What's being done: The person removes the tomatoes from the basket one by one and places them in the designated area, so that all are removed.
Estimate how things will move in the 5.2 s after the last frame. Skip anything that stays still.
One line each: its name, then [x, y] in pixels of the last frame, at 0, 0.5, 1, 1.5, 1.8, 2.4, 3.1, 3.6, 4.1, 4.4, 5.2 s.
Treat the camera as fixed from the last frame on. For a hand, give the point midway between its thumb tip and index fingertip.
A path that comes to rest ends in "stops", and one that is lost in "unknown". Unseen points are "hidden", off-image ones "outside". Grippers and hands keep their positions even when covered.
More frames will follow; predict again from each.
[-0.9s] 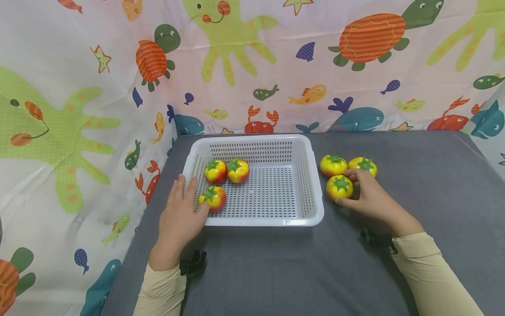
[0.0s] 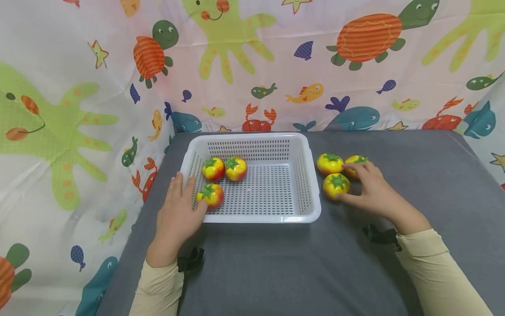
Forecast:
right hand: [339, 181] [339, 170] [329, 155] [314, 147] [303, 143] [279, 142] [261, 146] [250, 147] [240, 149] [236, 151] [233, 158]

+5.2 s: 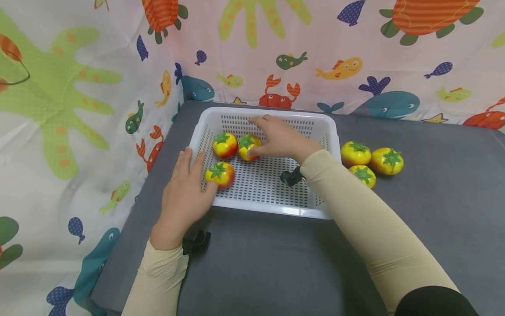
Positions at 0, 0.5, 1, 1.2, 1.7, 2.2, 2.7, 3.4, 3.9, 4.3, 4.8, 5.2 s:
yellow-red toy tomato: [249, 147] [250, 148] [250, 148] [251, 148] [252, 147] [253, 147] [252, 141] [253, 140] [255, 141] [259, 143] [267, 140] [283, 140]
right hand: [250, 138] [250, 145] [251, 147] [250, 147] [252, 147] [253, 148] [253, 143] [252, 140] [256, 141] [259, 143] [268, 140] [284, 140]

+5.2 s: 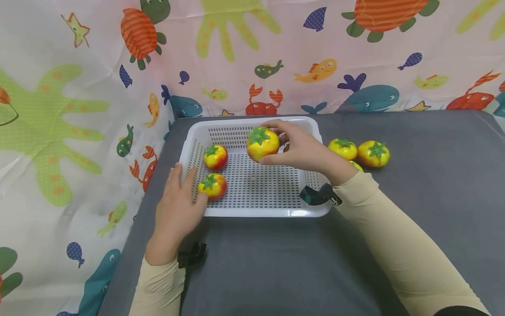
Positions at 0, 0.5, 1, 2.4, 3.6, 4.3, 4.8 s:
yellow-red toy tomato: [263, 145] [283, 146] [305, 146] [366, 153] [384, 176] [381, 178] [381, 179]
right hand: [263, 145] [284, 147] [307, 146] [366, 150] [384, 172] [382, 175] [381, 177]

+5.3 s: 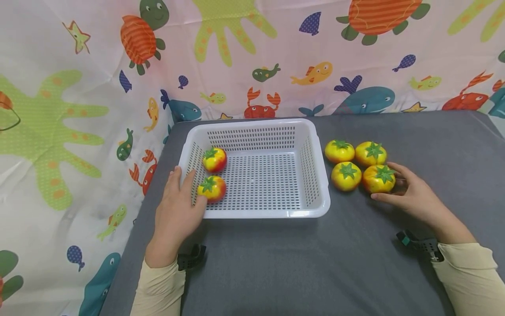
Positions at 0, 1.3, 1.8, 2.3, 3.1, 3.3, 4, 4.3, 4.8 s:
right hand: [379, 178] [386, 165] [370, 158] [349, 148] [316, 133] [306, 132] [273, 137] [262, 141] [241, 148]

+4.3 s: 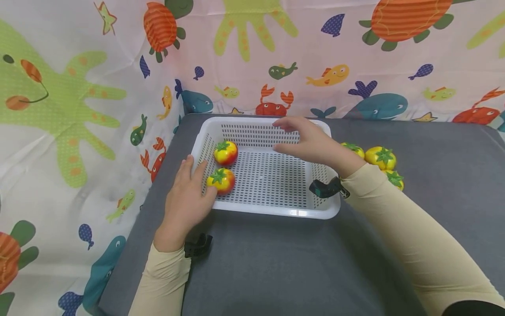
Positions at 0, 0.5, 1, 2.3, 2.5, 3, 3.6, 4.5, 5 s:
yellow-red toy tomato: [221, 182] [221, 182] [221, 182] [221, 182] [221, 182] [220, 180] [219, 181] [223, 168] [229, 159]
right hand: [277, 138] [256, 143] [239, 148] [223, 173] [224, 174] [224, 179] [224, 180] [230, 168] [235, 160]

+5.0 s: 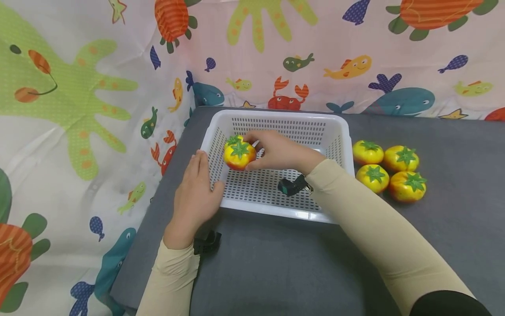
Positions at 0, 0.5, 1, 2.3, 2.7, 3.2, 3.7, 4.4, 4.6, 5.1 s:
yellow-red toy tomato: [240, 155] [248, 155] [255, 157] [281, 151] [299, 154] [326, 157] [360, 160] [384, 191] [379, 199] [374, 208]
right hand: [246, 157] [254, 157] [261, 159] [289, 152] [306, 155] [334, 159] [369, 163] [392, 193] [387, 201] [379, 210]

